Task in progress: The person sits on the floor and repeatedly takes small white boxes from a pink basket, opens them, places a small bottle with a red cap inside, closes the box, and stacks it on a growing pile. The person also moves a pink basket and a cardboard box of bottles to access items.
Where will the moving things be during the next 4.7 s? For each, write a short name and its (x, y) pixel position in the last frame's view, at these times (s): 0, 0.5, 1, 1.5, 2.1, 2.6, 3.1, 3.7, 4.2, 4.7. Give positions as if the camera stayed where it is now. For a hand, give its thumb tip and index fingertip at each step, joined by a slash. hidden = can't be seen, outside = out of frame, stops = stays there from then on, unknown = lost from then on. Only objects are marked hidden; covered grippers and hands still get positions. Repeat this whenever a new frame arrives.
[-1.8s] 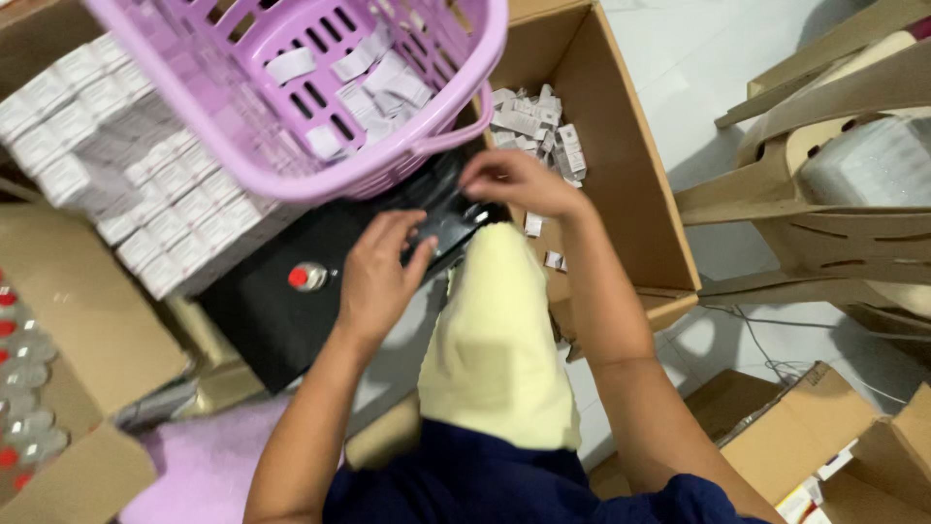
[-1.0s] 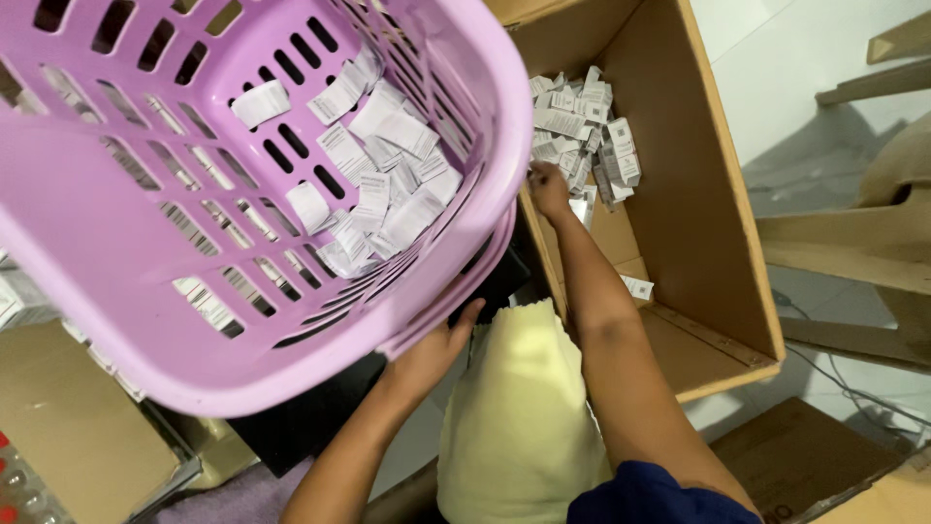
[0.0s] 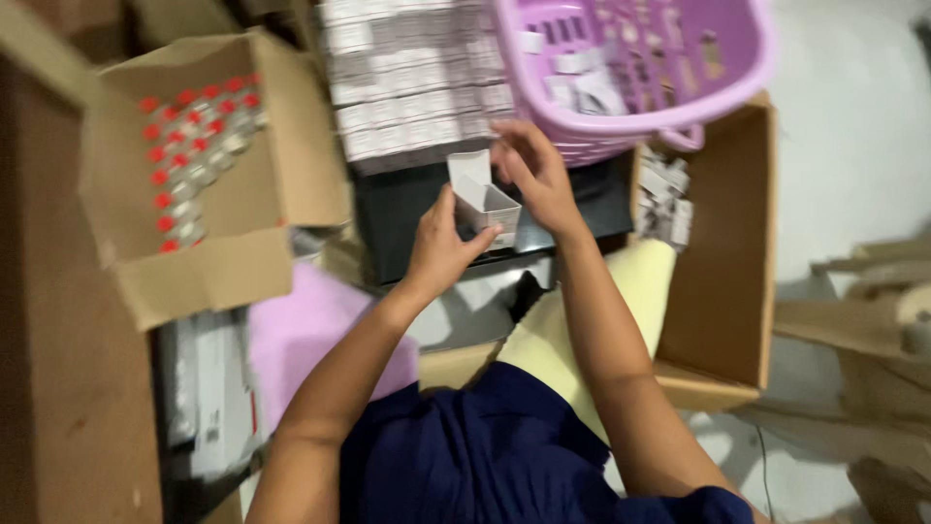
pink plastic basket: (628, 65) (628, 65) (628, 65) (628, 65) (627, 6) (618, 3) stops
small white carton: (484, 204) (467, 212) (492, 214) (478, 190) (441, 202) (437, 201) (460, 179) (442, 176) (453, 191) (455, 203)
left hand: (500, 226)/(465, 188) (480, 234)/(445, 196) (500, 235)/(466, 185) (492, 206)/(466, 178) (443, 209)/(410, 187) (443, 204)/(408, 162) (436, 207)/(429, 169) (463, 192)/(455, 162) (487, 222)/(445, 153) (490, 220)/(465, 182)
right hand: (495, 160)/(486, 129) (510, 196)/(506, 183) (524, 214)/(514, 193) (514, 165)/(513, 158) (576, 94)/(585, 86) (497, 163)/(494, 157) (470, 184)/(474, 146) (464, 184)/(468, 149) (464, 199)/(464, 164) (500, 175)/(501, 159)

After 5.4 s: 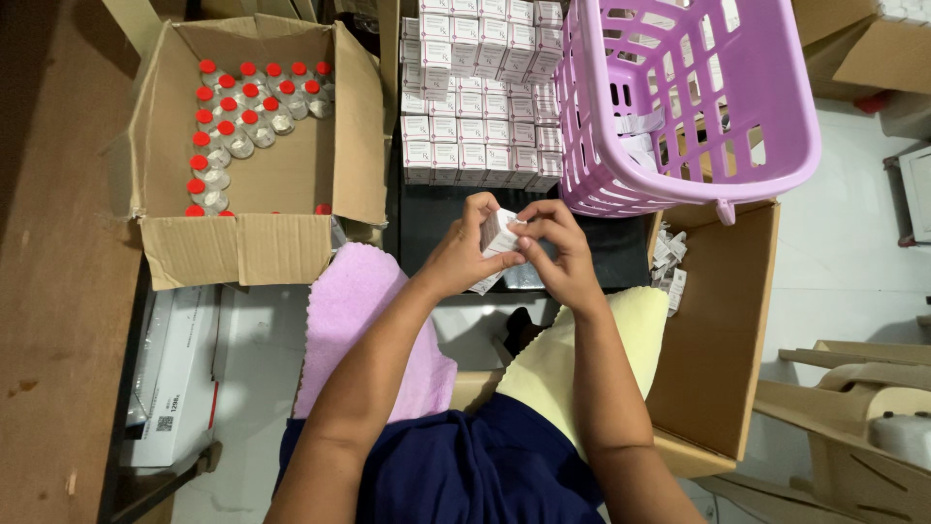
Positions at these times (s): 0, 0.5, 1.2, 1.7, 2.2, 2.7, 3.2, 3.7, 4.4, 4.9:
pink plastic basket: (687, 96) (687, 96) (698, 120) (707, 145) (707, 144) (695, 109) (693, 126) stops
small white carton: (499, 243) (447, 235) (445, 225) (445, 225) (445, 225) (445, 225) (445, 225) (445, 225) (445, 225) (456, 226)
red-capped glass vial: (498, 228) (498, 228) (498, 228) (498, 228) (498, 228) (495, 236) (491, 243) (496, 245) (497, 257) (502, 246)
folded paper leaflet: hidden hidden hidden hidden (631, 166) (661, 175) (517, 237) (508, 244) (494, 267) (494, 248)
left hand: (524, 258)/(493, 204) (462, 233)/(447, 194) (629, 250)/(637, 233) (590, 293)/(606, 276) (588, 292)/(604, 273) (613, 202)/(633, 171) (497, 239)/(503, 230) (497, 247)/(501, 231) (504, 263)/(494, 245) (448, 238)/(461, 235)
right hand: (522, 242)/(513, 231) (531, 230)/(529, 204) (662, 238)/(667, 240) (604, 189)/(591, 175) (629, 177)/(626, 177) (679, 194)/(682, 196) (528, 239)/(530, 229) (513, 249)/(509, 239) (486, 264)/(504, 241) (488, 252)/(506, 239)

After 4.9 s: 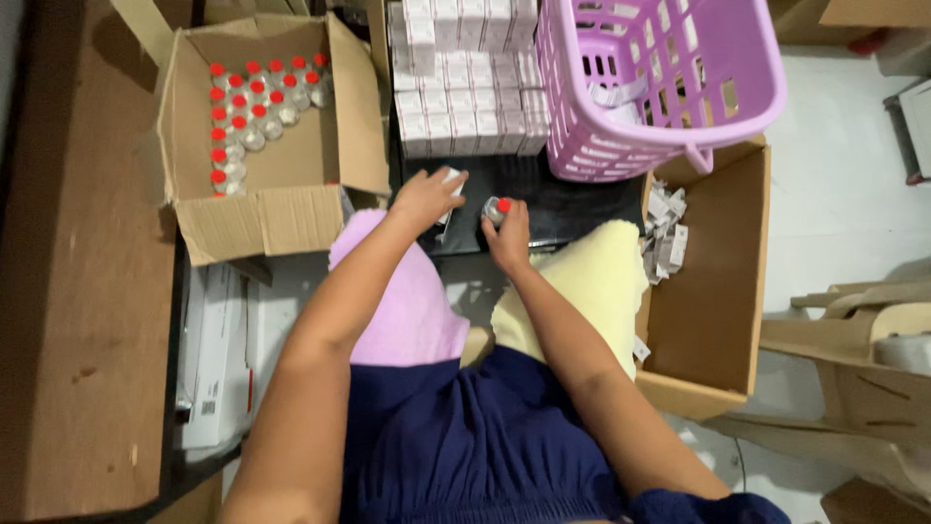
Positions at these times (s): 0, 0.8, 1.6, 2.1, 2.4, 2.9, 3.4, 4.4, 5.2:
small white carton: (451, 191) (488, 188) (494, 189) (496, 186) (494, 191) (493, 190) (495, 194) (488, 189) (485, 194)
red-capped glass vial: (498, 210) (522, 183) (520, 192) (508, 193) (510, 197) (508, 193) (499, 203) (486, 194) (486, 197)
folded paper leaflet: (490, 213) hidden (511, 197) (501, 199) (502, 201) (501, 197) hidden hidden hidden
left hand: (445, 206)/(458, 203) (475, 199)/(480, 176) (482, 197)/(482, 172) (483, 202)/(488, 179) (483, 218)/(489, 184) (479, 215)/(488, 181) (480, 218)/(492, 187) (477, 211)/(477, 183) (466, 208)/(471, 172)
right hand: (485, 217)/(500, 202) (498, 190)/(489, 183) (501, 204)/(517, 190) (489, 205)/(505, 182) (497, 215)/(502, 186) (492, 205)/(505, 187) (494, 213)/(503, 197) (497, 204)/(487, 190) (518, 182)/(510, 181)

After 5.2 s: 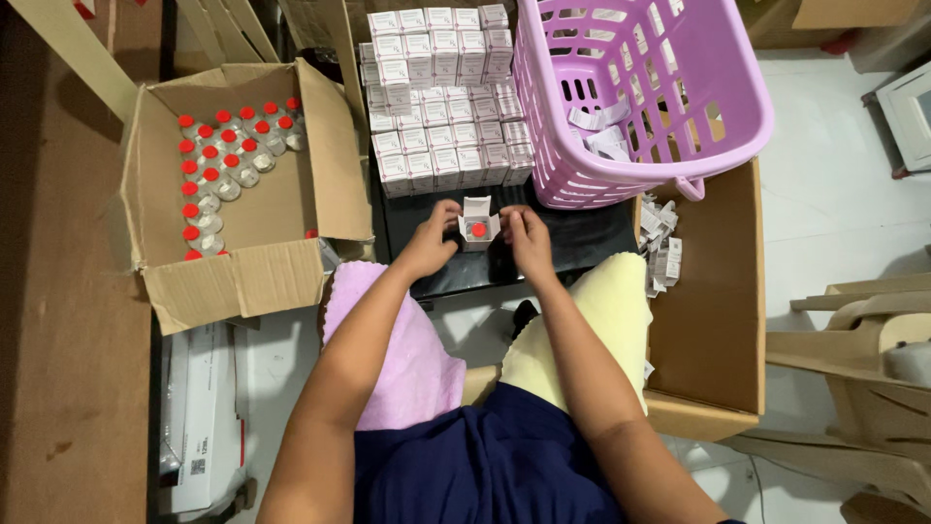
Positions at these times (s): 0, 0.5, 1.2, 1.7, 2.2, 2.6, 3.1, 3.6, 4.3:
pink plastic basket: (640, 87) (640, 87) (640, 87) (640, 87) (640, 87) (640, 87) (640, 87) (640, 87) (650, 69)
small white carton: (477, 227) (478, 224) (478, 230) (478, 229) (477, 227) (478, 204) (425, 66) (426, 76) (423, 80)
left hand: (459, 240)/(461, 204) (472, 235)/(467, 217) (464, 237)/(471, 213) (466, 236)/(470, 214) (470, 234)/(470, 211) (474, 221)/(475, 189) (422, 89)/(424, 47) (423, 98)/(423, 55) (593, 217)/(595, 191)
right hand: (510, 211)/(502, 210) (484, 231)/(505, 195) (483, 240)/(479, 229) (485, 239)/(488, 233) (485, 244)/(485, 236) (492, 229)/(497, 207) (500, 220)/(503, 194) (496, 221)/(497, 196) (608, 93)/(610, 83)

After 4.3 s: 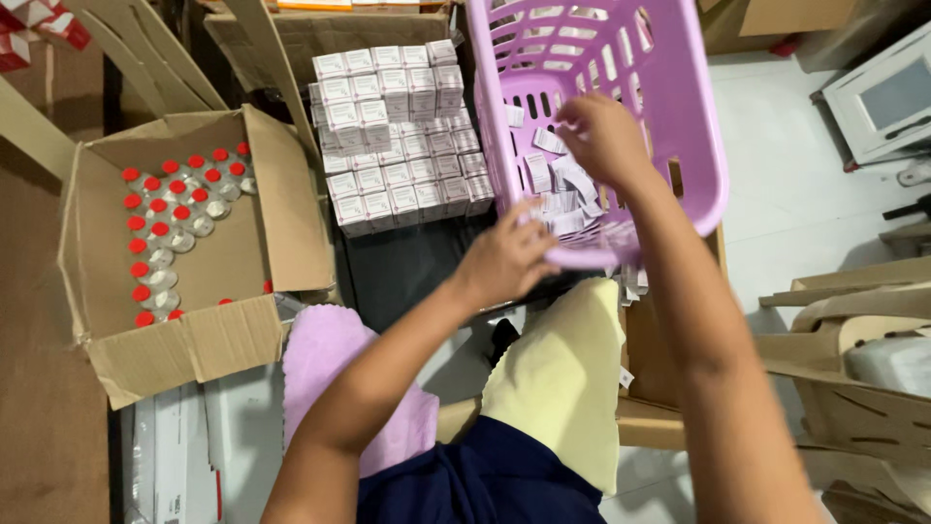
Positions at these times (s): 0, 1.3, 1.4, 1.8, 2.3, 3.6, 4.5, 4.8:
pink plastic basket: (596, 116) (542, 125) (546, 134) stops
folded paper leaflet: hidden (493, 204) (453, 254) (420, 285) (399, 293) stops
red-capped glass vial: hidden hidden hidden hidden (372, 268) hidden (431, 281) (431, 281)
left hand: (554, 270)/(553, 243) (501, 213)/(517, 191) (405, 199)/(420, 180) (171, 263)/(175, 258) (366, 260)/(367, 260) (559, 293)/(554, 281) (554, 286)/(548, 274) (563, 289)/(557, 276)
right hand: (561, 133)/(562, 123) (536, 160)/(538, 167) (489, 216)/(484, 225) (434, 278)/(430, 251) (441, 259)/(441, 239) (600, 233)/(603, 233) (592, 228)/(611, 238) (584, 213)/(607, 222)

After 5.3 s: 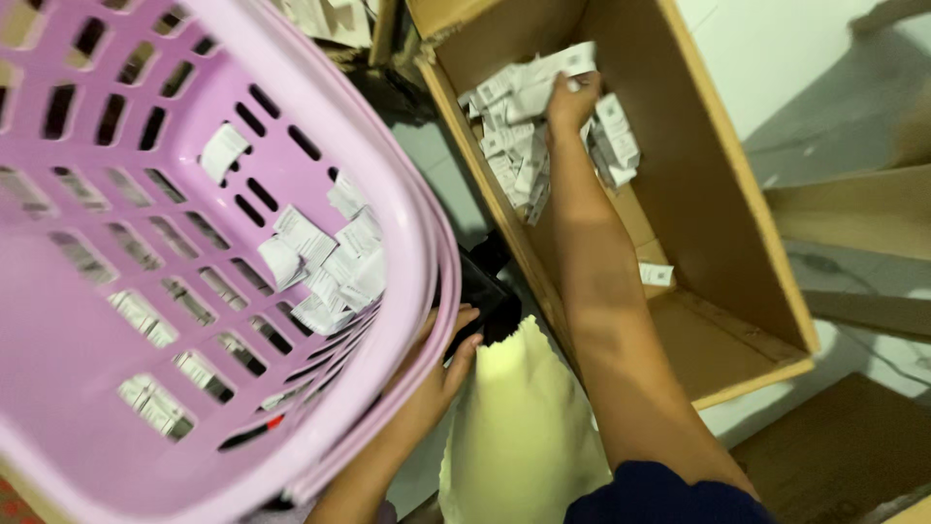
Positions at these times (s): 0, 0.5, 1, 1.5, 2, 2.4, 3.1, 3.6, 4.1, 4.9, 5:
folded paper leaflet: (297, 401) (297, 401) (297, 401) (297, 401) (297, 401) (297, 401) (297, 401) (297, 401) (297, 401) (297, 386) (300, 377)
red-capped glass vial: (274, 424) (274, 424) (274, 424) (292, 408) (294, 403) hidden hidden hidden hidden (313, 377) (313, 377)
small white carton: (553, 80) outside (164, 495) (257, 390) (257, 395) (264, 439) (261, 453) (240, 481) (250, 475) (230, 387) (240, 373)
left hand: (478, 341)/(471, 314) (420, 430)/(415, 398) (203, 489)/(261, 446) (291, 393)/(254, 381) (274, 408)/(233, 399) (281, 469)/(215, 463) (287, 456)/(217, 459) (279, 453)/(186, 470) (294, 452)/(183, 462) (266, 394)/(218, 395) (278, 385)/(236, 380)
right hand: (562, 65)/(578, 59) outside (254, 499)/(267, 485) (268, 403)/(276, 400) (285, 405)/(283, 400) (290, 426)/(276, 376) (266, 445)/(244, 422) (242, 490)/(209, 475) (275, 486)/(222, 469) (325, 417)/(310, 407) (334, 410)/(317, 401)

